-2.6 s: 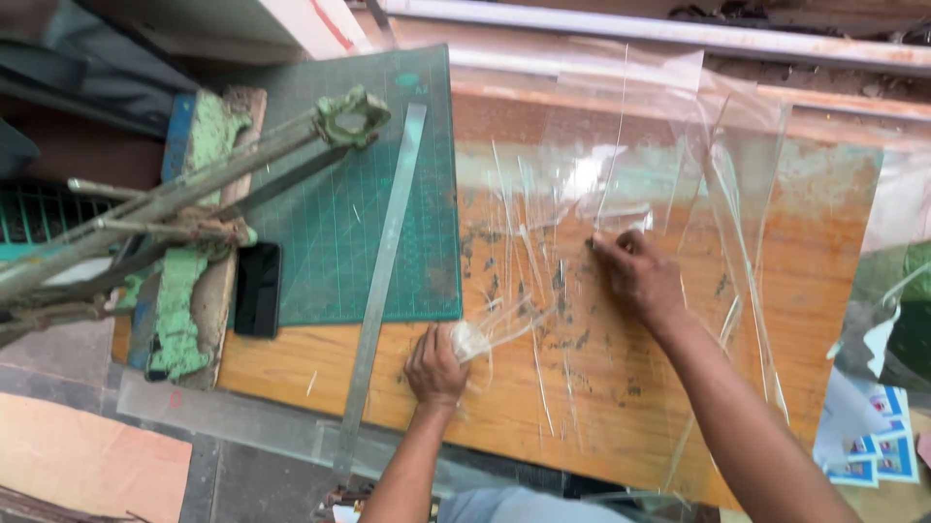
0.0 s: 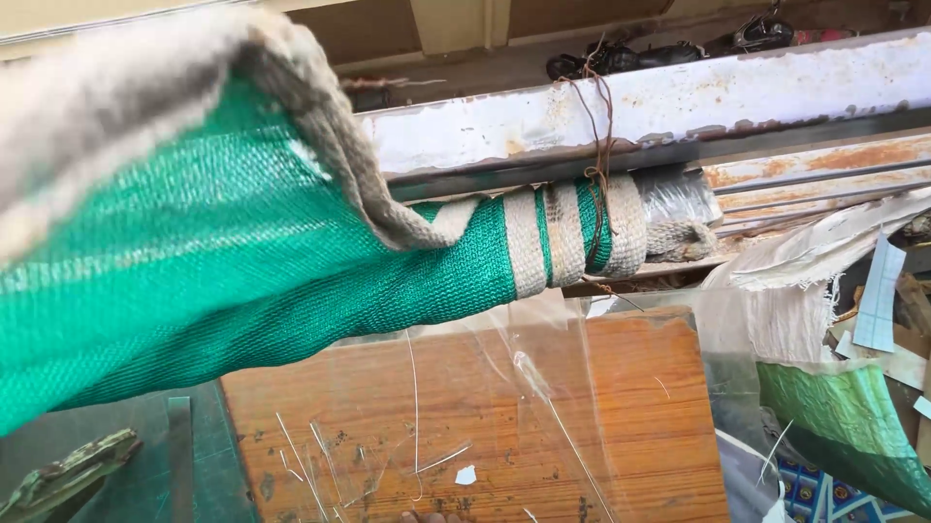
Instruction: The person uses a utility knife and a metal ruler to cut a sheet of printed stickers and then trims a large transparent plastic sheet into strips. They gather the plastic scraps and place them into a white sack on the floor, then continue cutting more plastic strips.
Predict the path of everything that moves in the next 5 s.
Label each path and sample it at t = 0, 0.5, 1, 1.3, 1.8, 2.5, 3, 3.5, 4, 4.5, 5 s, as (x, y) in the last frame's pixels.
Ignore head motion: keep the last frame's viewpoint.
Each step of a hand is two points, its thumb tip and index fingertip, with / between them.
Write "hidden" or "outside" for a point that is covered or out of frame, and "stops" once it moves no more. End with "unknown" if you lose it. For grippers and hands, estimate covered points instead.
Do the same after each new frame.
small utility knife: hidden hidden (436, 498) (431, 463) (433, 480) outside outside outside outside outside outside
right hand: (447, 499)/(426, 497) (459, 518)/(470, 500) (446, 515)/(438, 480) (448, 481)/(435, 463) (418, 485)/(435, 467) outside outside outside outside outside outside

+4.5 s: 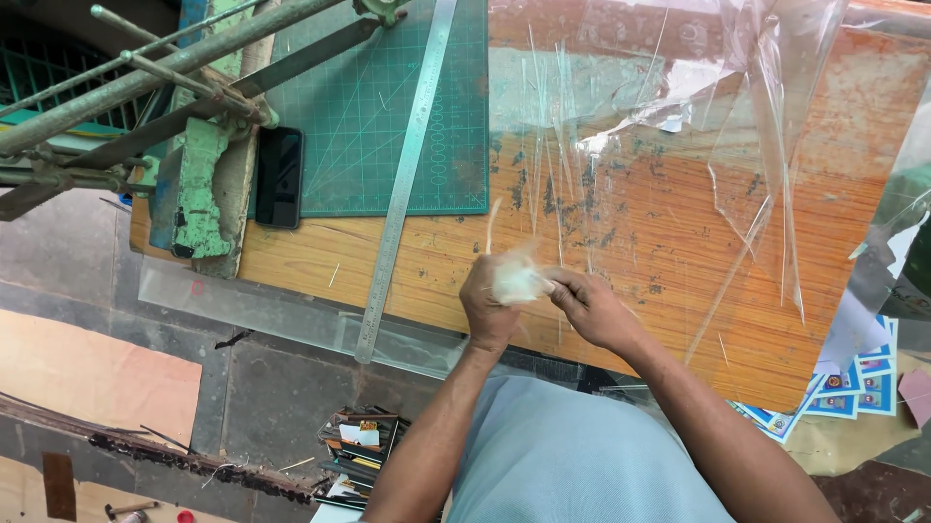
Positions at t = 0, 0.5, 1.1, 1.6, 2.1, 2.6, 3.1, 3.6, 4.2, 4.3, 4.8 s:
bundle of clear plastic scraps: (515, 279) (446, 233) (443, 232) (439, 230) (431, 242) (506, 291) (454, 266) (476, 273) (474, 268) (475, 268) (451, 256)
small utility knife: (551, 285) (561, 251) (536, 202) (532, 196) (553, 269) (535, 264) (575, 241) (547, 201) (619, 202) (627, 194) (512, 273)
left hand: (520, 276)/(512, 260) (441, 246)/(428, 229) (439, 244)/(427, 229) (436, 241)/(421, 228) (434, 250)/(415, 228) (533, 300)/(538, 283) (461, 269)/(456, 259) (465, 275)/(453, 262) (466, 274)/(455, 257) (466, 273)/(455, 257) (463, 257)/(479, 262)
right hand: (548, 286)/(541, 280) (587, 270)/(567, 242) (558, 229)/(543, 199) (523, 198)/(542, 191) (545, 267)/(555, 265) (531, 274)/(536, 284) (588, 253)/(581, 233) (561, 221)/(552, 199) (546, 189)/(541, 175) (551, 163)/(551, 161) (524, 279)/(514, 267)

